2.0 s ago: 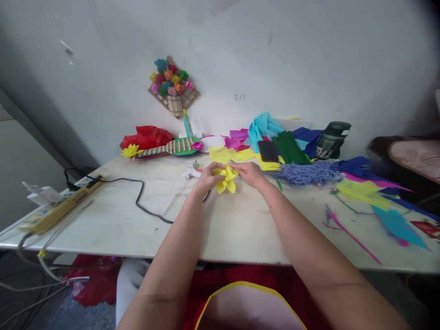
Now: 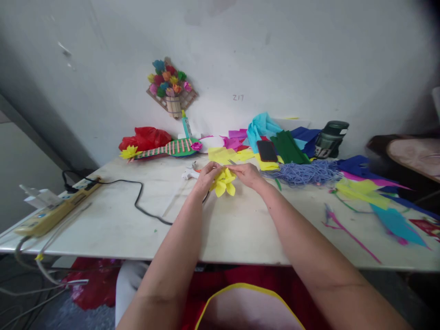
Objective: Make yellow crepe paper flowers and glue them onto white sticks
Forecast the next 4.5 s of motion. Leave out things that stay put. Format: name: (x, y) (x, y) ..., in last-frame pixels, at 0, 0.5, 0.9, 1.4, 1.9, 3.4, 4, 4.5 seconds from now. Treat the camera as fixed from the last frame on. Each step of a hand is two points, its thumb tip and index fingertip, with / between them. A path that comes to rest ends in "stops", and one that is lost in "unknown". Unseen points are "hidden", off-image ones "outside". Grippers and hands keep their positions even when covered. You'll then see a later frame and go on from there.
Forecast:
right hand: (233, 170)/(225, 166) (233, 171)/(225, 165) (233, 170)/(225, 165) (232, 170)/(225, 167) (231, 171)/(224, 168) (232, 175)/(224, 174) (231, 173)/(224, 171) (230, 172)/(227, 174)

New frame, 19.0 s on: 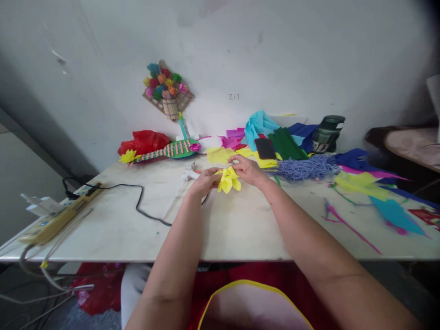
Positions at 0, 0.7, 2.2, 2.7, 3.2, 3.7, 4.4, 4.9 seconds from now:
yellow crepe paper flower: (228, 180) (226, 178) (220, 185) (222, 181) (223, 178) (225, 179) stops
left hand: (225, 176)/(227, 172) (222, 176)/(225, 168) (219, 172)/(217, 175) (219, 172)/(218, 172) (219, 174)/(222, 170) (220, 169)/(221, 175) (222, 170)/(218, 179) (223, 173)/(223, 178)
right hand: (234, 169)/(230, 174) (234, 168)/(230, 173) (227, 174)/(223, 179) (230, 172)/(225, 175) (232, 169)/(228, 173) (232, 169)/(228, 174) (231, 171)/(226, 174) (232, 173)/(227, 175)

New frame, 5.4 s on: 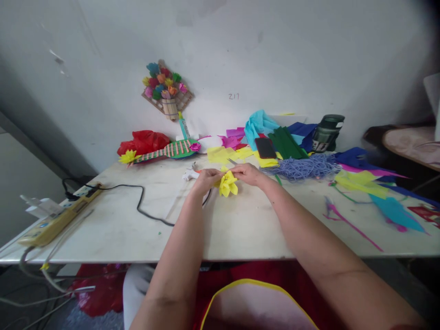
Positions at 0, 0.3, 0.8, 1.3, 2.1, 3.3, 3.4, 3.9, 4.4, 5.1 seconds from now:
yellow crepe paper flower: (228, 183) (228, 183) (228, 180) (226, 180) (229, 176) (225, 177) (225, 177) (226, 177) (214, 164) (213, 160)
left hand: (226, 175)/(225, 178) (226, 175)/(226, 177) (224, 172)/(224, 177) (223, 172)/(221, 175) (226, 178)/(230, 168) (223, 173)/(224, 166) (223, 174)/(225, 166) (222, 174)/(225, 167) (206, 167)/(207, 157) (208, 165)/(209, 156)
right hand: (233, 175)/(226, 174) (234, 175)/(227, 175) (235, 172)/(229, 175) (235, 171)/(228, 173) (236, 170)/(230, 171) (237, 168)/(238, 169) (237, 168)/(240, 170) (237, 168)/(242, 173) (240, 172)/(242, 174) (237, 177)/(237, 178)

